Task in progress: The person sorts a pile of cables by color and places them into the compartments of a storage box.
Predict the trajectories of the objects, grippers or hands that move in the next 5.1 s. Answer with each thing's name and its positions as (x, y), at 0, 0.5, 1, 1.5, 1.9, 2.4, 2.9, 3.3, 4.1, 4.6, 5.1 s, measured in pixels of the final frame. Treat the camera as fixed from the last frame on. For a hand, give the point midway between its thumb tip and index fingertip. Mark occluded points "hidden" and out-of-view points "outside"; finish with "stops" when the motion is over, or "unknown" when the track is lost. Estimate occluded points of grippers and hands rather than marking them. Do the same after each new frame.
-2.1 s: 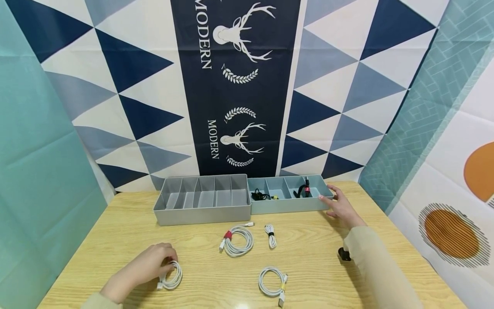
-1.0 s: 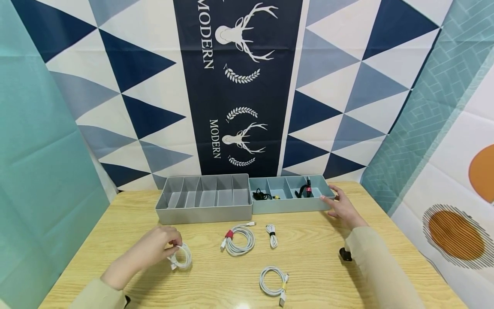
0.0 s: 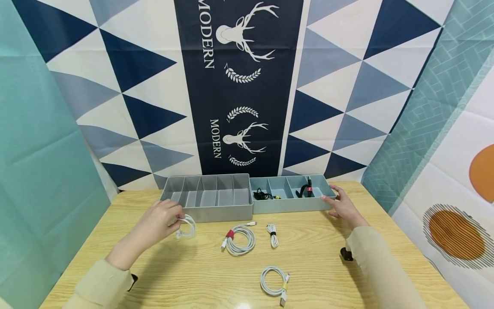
small coiled white cable: (185, 227) (188, 216) (195, 205) (202, 197) (207, 192) (216, 188) (223, 185) (228, 184) (239, 187) (244, 189) (243, 191)
left hand: (188, 221) (192, 211) (199, 200) (205, 192) (211, 187) (219, 183) (226, 180) (230, 179) (243, 182) (249, 183) (247, 184)

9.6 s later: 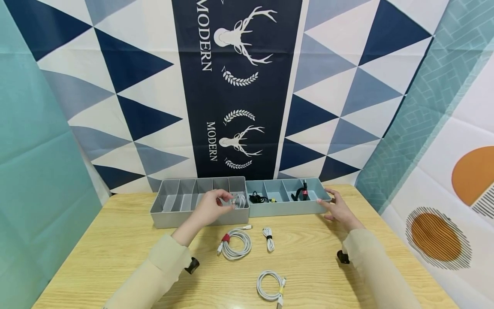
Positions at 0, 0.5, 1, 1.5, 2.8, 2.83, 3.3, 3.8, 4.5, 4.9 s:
coiled white cable with red strap: (235, 245) (235, 245) (235, 245) (235, 245) (236, 245) (236, 244) (237, 245) (234, 244) (229, 242) (227, 237)
left hand: (242, 204) (236, 216) (232, 222) (233, 226) (236, 239) (236, 239) (237, 238) (238, 235) (237, 231) (235, 228)

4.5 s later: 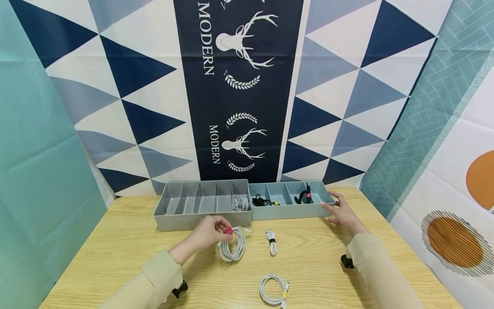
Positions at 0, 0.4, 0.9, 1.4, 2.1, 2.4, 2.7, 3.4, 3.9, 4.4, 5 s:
coiled white cable with red strap: (232, 245) (230, 240) (228, 231) (226, 223) (223, 209) (221, 204) (221, 199) stops
left hand: (239, 234) (237, 230) (237, 222) (236, 214) (231, 198) (229, 193) (228, 189) (229, 182) (226, 182) (226, 185) (226, 187)

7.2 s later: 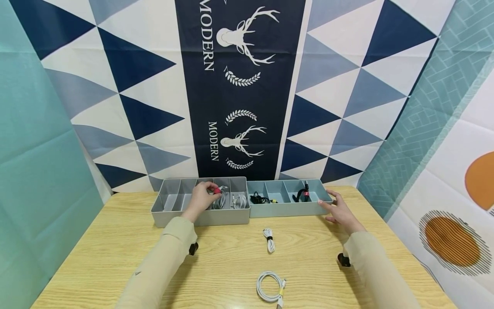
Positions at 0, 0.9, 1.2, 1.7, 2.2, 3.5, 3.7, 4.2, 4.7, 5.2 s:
left hand: (227, 192) (232, 193) (236, 199) (246, 225) (256, 242) (274, 281) (274, 284) (278, 288) stops

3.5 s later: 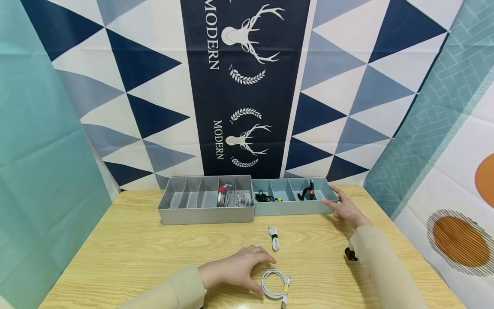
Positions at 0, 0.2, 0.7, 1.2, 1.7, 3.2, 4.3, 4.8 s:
coiled white cable with yellow strap: (275, 285) (275, 285) (275, 285) (276, 285) (275, 286) (264, 266) (256, 245) (253, 234)
left hand: (278, 279) (279, 282) (283, 285) (284, 287) (283, 288) (274, 267) (266, 245) (264, 233)

